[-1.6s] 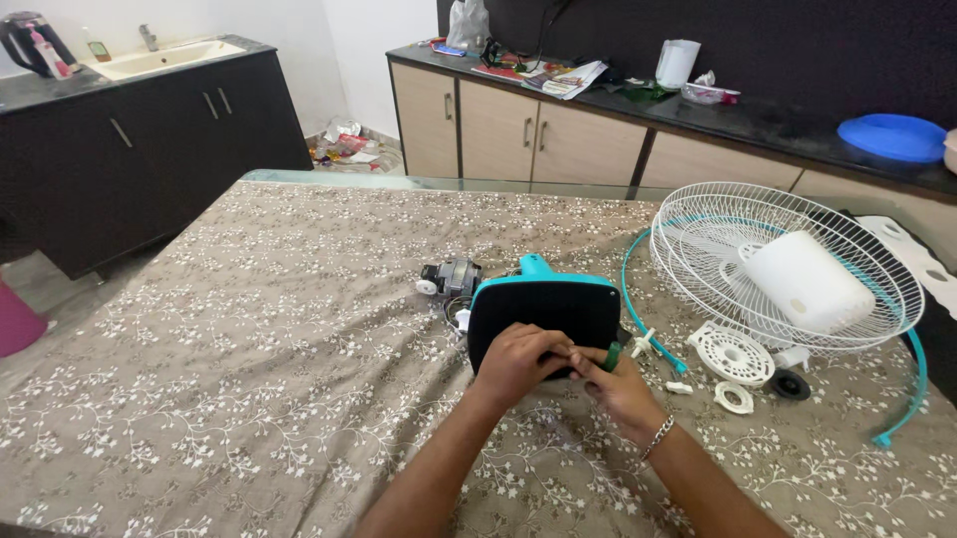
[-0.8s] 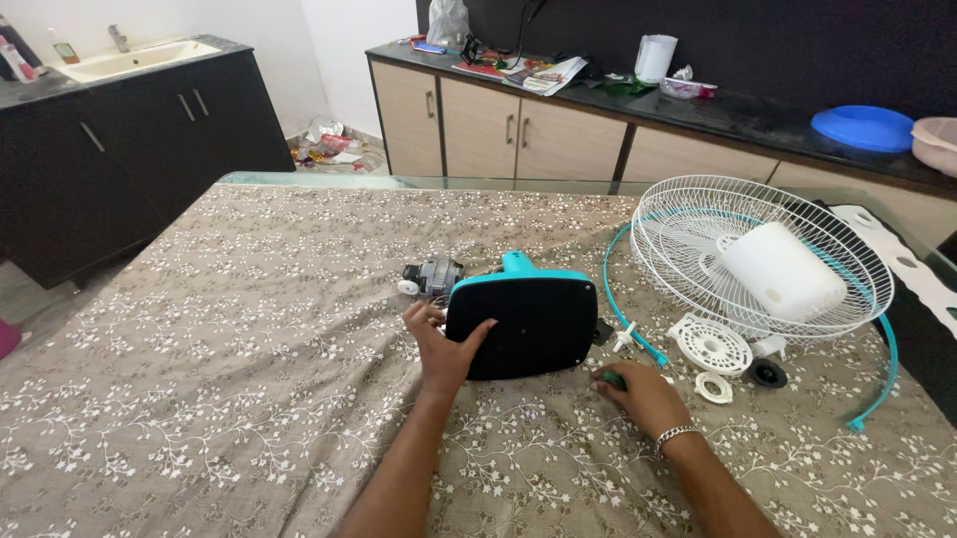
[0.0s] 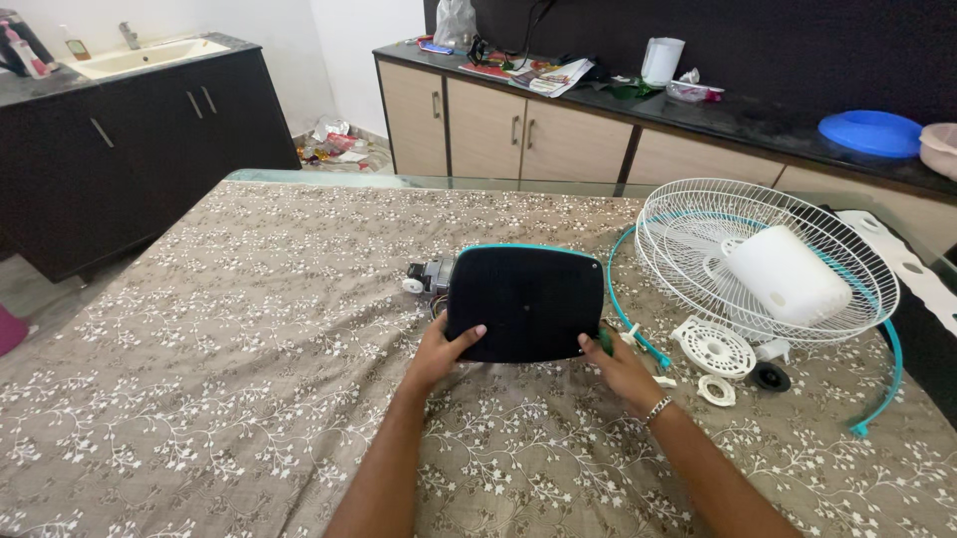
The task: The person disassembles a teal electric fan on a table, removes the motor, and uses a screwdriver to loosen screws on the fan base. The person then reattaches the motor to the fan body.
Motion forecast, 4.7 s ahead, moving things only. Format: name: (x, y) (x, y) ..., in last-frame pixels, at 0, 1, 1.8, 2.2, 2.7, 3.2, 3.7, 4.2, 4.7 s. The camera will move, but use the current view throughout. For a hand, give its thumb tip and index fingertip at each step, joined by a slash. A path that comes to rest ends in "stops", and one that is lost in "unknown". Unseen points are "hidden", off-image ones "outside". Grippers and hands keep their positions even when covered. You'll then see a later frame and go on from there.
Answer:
teal fan body with black base: (525, 303) (494, 292) (498, 290) stops
green-handled screwdriver: (606, 341) (606, 344) (588, 361) (596, 360) (593, 359) (580, 349) stops
left hand: (481, 329)/(475, 311) (543, 338)/(527, 316) (544, 340)/(532, 320) (547, 342)/(532, 317) (547, 344)/(532, 323) (548, 345)/(537, 320) (538, 335)/(530, 318) stops
right hand: (583, 336)/(593, 325) (589, 344)/(585, 341) (573, 367)/(584, 353) (582, 364)/(593, 351) (581, 363)/(592, 348) (581, 363)/(588, 350) (582, 367)/(574, 352) (574, 369)/(586, 344) (578, 364)/(583, 338)

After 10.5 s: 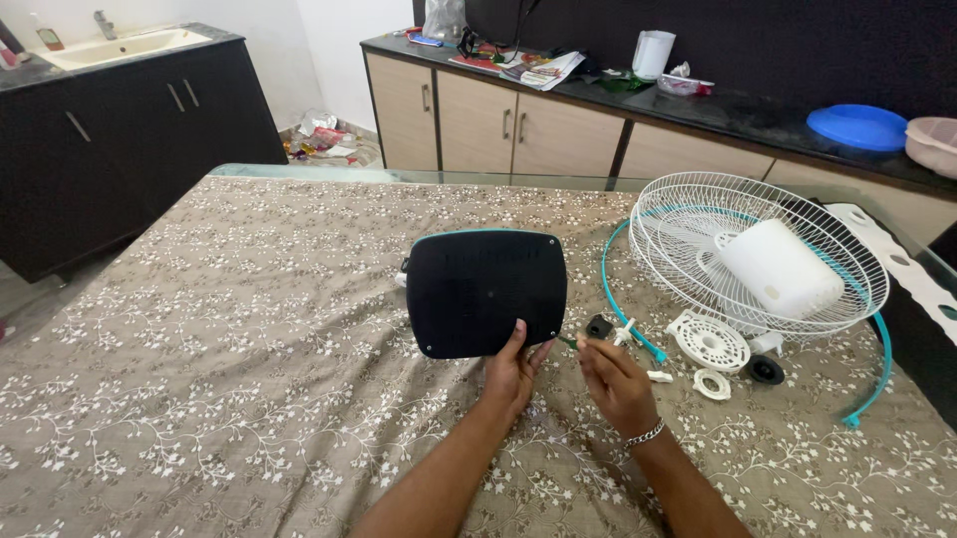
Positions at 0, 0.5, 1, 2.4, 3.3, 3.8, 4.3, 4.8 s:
green-handled screwdriver: (571, 342) (576, 352) (577, 354) (580, 351) (606, 353) (575, 339) stops
right hand: (577, 360)/(578, 342) (575, 365)/(579, 340) (581, 371)/(580, 344) (577, 365)/(576, 353) (581, 351)/(593, 345) (558, 343)/(568, 338) stops

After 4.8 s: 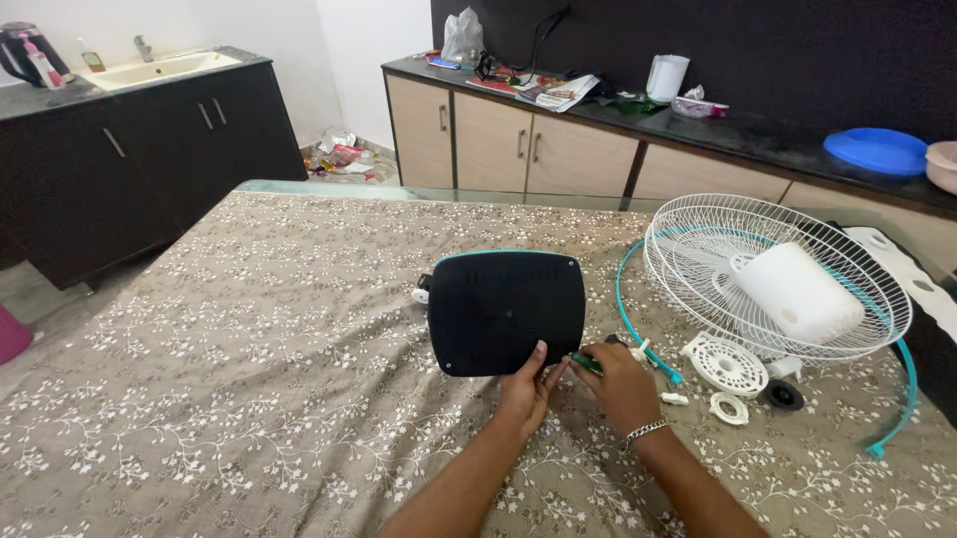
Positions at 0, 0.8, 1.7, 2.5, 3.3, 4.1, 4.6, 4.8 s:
green-handled screwdriver: (586, 362) (581, 362) (589, 362) (579, 362) (588, 364) (617, 354) (621, 380) (622, 381)
right hand: (575, 366)/(587, 353) (576, 367)/(589, 358) (571, 365)/(587, 362) (572, 378)/(581, 353) (575, 372)/(584, 352) (600, 367)/(612, 344) (615, 395)/(615, 375) (614, 392)/(617, 379)

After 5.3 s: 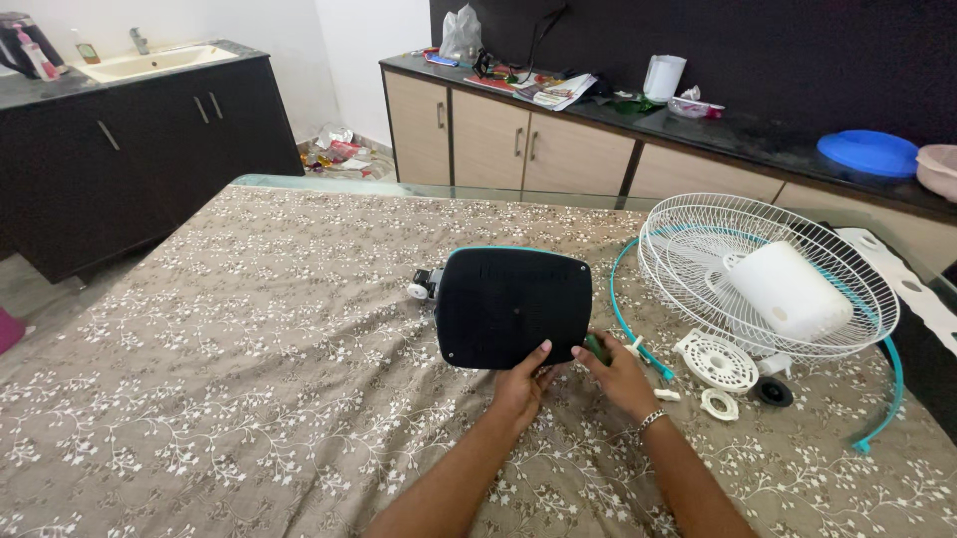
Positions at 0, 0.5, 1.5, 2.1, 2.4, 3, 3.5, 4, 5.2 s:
teal fan body with black base: (513, 306) (536, 298) (517, 278) (527, 283) (511, 279) (526, 280) (531, 284) stops
green-handled screwdriver: (597, 348) (608, 342) (551, 353) (540, 365) (543, 365) (540, 375) (538, 374) (539, 370) (544, 369)
left hand: (547, 346)/(537, 334) (484, 325)/(495, 316) (499, 325)/(492, 309) (509, 328)/(488, 310) (490, 322)/(472, 306) (495, 326)/(483, 307) stops
right hand: (577, 351)/(585, 338) (592, 332)/(589, 352) (550, 355)/(549, 343) (535, 372)/(538, 357) (540, 370)/(540, 356) (528, 377)/(538, 369) (524, 377)/(532, 365) (529, 374)/(538, 364) (532, 369)/(543, 360)

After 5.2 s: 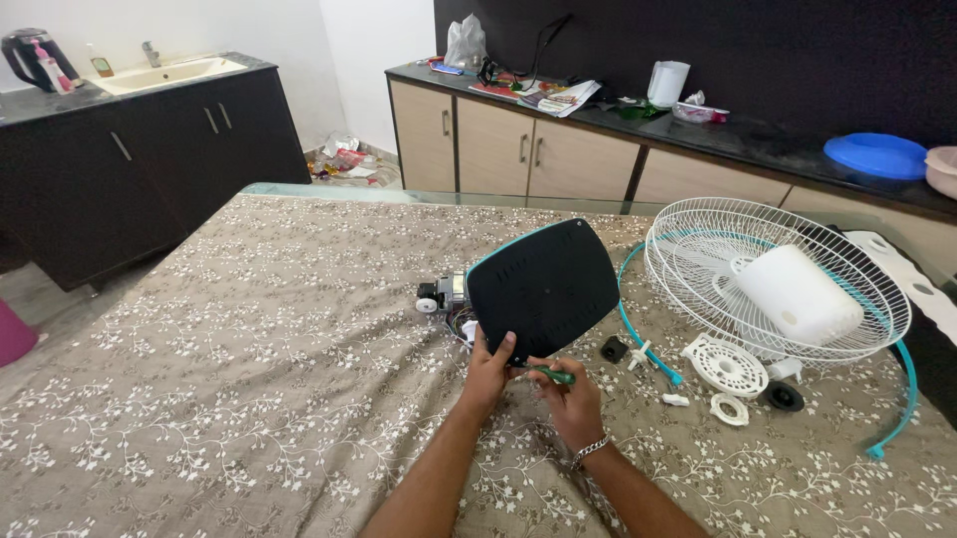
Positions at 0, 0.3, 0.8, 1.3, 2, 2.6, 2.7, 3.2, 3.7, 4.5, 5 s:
green-handled screwdriver: (552, 374) (551, 371) (528, 367) stops
right hand: (539, 373)/(550, 365) (539, 374)/(551, 363) (530, 373)/(534, 357) (531, 377)/(530, 362) (527, 384)/(522, 356) (530, 381)/(529, 353) (528, 382)/(532, 353) (531, 382)/(527, 352) (534, 386)/(528, 357) (530, 384)/(533, 365) (533, 383)/(531, 367)

